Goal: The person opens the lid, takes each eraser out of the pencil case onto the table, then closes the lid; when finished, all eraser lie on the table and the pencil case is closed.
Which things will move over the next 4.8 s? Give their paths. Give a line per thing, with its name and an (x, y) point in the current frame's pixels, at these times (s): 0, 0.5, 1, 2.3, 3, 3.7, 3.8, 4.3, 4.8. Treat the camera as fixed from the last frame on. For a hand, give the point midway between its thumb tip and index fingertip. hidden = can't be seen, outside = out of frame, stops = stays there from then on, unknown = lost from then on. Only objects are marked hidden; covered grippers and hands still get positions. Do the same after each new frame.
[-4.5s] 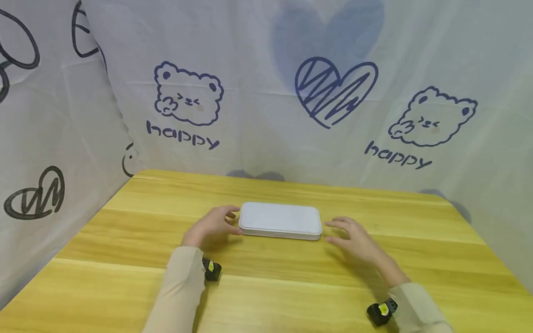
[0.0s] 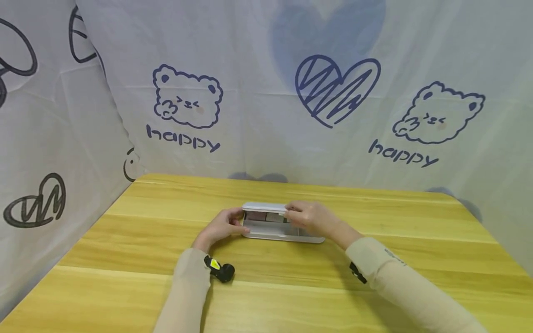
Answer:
white pencil case lid: (281, 208) (282, 201) (285, 197) (284, 191) stops
right hand: (283, 214) (298, 202) (318, 192) (315, 187) (316, 189) (315, 201) (313, 205) (307, 215) (305, 215)

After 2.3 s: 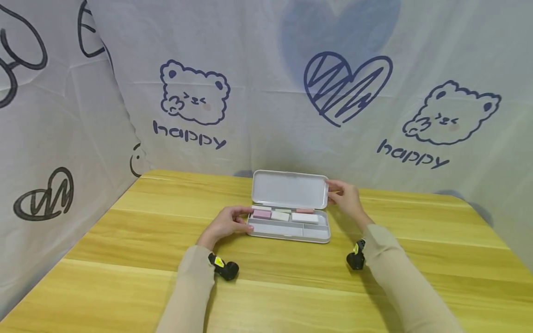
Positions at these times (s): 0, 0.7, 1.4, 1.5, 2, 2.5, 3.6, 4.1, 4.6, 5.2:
long white eraser: (305, 217) (305, 217) (305, 217) (305, 217) (305, 217) (305, 218) (310, 213) (323, 207) (340, 207) (344, 217)
right hand: (322, 187) (322, 189) (321, 200) (319, 205) (312, 214) (311, 215) (317, 207) (329, 203) (346, 203) (350, 213)

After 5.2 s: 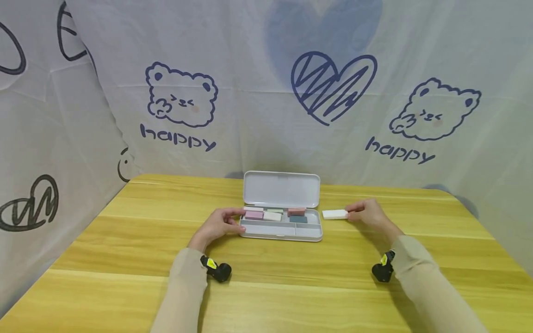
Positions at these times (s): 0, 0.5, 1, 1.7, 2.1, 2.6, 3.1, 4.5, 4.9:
right hand: (341, 210) (339, 213) (337, 205) (317, 203) (305, 205) (299, 207) (299, 208) (299, 202) (302, 202)

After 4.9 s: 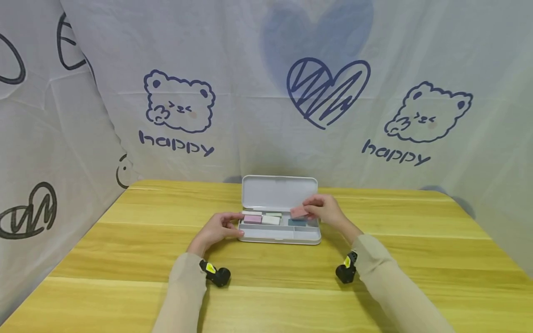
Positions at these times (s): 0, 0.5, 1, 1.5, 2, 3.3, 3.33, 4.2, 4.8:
salmon pink eraser: (300, 212) (307, 210) (321, 209) (338, 210) (355, 210) (358, 217) stops
right hand: (300, 205) (309, 204) (323, 206) (339, 205) (354, 206) (356, 214) (356, 214) (357, 213) (347, 208)

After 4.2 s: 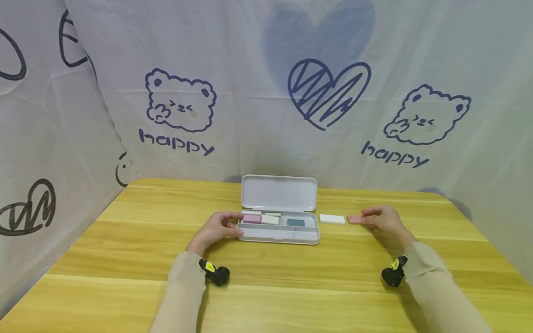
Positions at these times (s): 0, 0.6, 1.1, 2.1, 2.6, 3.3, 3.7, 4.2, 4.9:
right hand: (355, 214) (346, 209) (331, 208) (301, 214) (298, 219) (297, 220) (298, 217) (297, 218) (298, 212)

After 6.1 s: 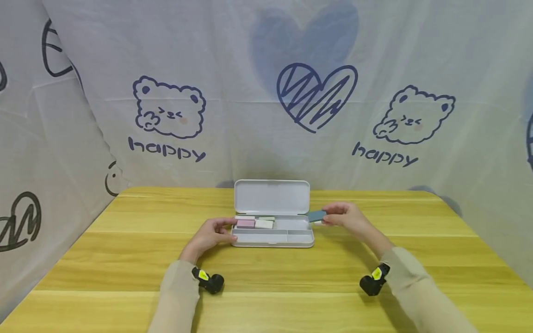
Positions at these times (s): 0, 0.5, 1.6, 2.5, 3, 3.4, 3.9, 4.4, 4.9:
blue-grey eraser: (316, 216) (335, 217) (367, 217) (369, 218) (368, 219) (368, 219) (366, 220) (366, 220) hidden
right hand: (319, 212) (336, 213) (367, 211) (368, 213) (369, 215) (369, 214) (368, 210) (356, 210) (334, 210)

